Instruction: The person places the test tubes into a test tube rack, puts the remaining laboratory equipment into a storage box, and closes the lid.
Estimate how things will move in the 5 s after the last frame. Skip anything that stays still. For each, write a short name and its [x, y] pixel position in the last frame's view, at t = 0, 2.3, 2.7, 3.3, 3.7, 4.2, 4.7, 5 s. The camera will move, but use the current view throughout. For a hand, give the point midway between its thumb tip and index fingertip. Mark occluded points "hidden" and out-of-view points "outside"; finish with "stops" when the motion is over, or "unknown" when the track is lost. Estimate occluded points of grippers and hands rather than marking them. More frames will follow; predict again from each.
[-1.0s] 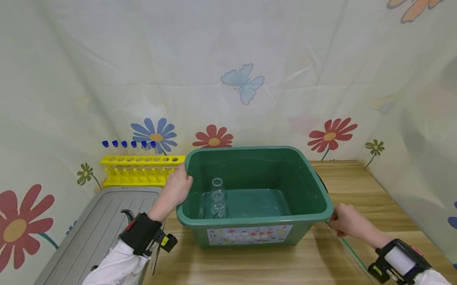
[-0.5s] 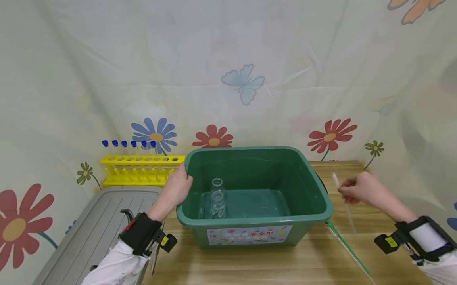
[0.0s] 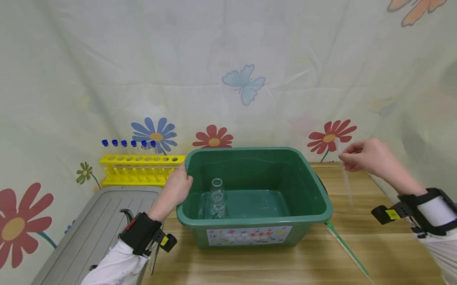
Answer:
clear plastic pipette: [345, 173] [253, 202] [254, 208] stops
right hand: [339, 158] [254, 194] [254, 199] [255, 201] [257, 202] [256, 194] [259, 174] [271, 159]

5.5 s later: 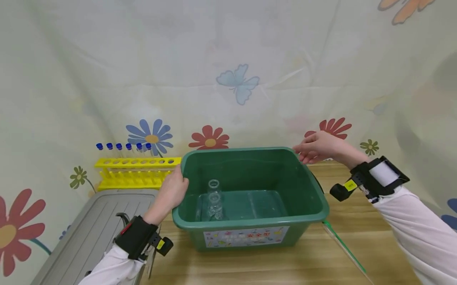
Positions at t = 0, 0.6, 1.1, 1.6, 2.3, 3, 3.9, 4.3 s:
clear plastic pipette: [347, 253] [347, 253] [347, 253] [347, 253] [346, 252] [347, 251] [345, 175] [314, 160]
right hand: [297, 153] [324, 174] [325, 200] [332, 222] [333, 228] [330, 224] [334, 154] [310, 138]

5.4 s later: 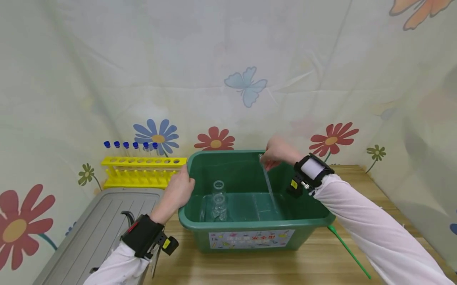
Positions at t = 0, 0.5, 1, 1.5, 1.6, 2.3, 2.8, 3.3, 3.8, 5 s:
clear plastic pipette: [268, 184] [267, 191] [266, 199] [266, 204] [265, 205] [264, 209] stops
right hand: [265, 162] [264, 171] [263, 180] [265, 189] [265, 190] [263, 196] [262, 196] [262, 196] [263, 196] [314, 145]

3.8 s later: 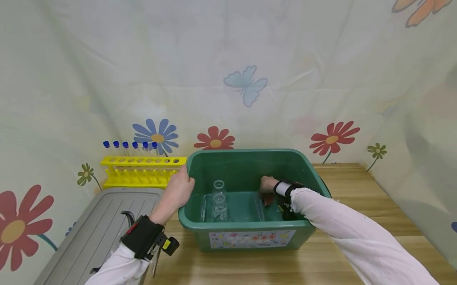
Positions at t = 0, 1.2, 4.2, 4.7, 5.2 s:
green plastic spoon: [350, 250] [350, 250] [353, 214] [346, 179] [312, 157]
right hand: [264, 195] [314, 143] [347, 196] [338, 162] [309, 145]

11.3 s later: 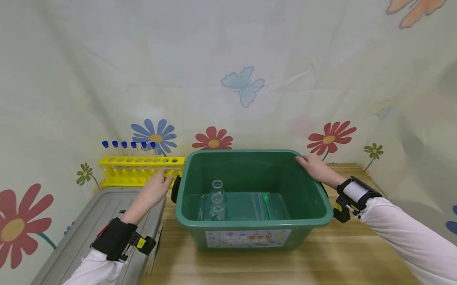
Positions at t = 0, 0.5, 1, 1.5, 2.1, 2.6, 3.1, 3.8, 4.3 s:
metal tweezers: [156, 248] [156, 248] [156, 248] [159, 245] [162, 244] [165, 237] [169, 233] [146, 211] [150, 164]
left hand: [176, 173] [161, 232] [163, 237] [167, 238] [169, 237] [169, 235] [171, 234] [151, 199] [154, 151]

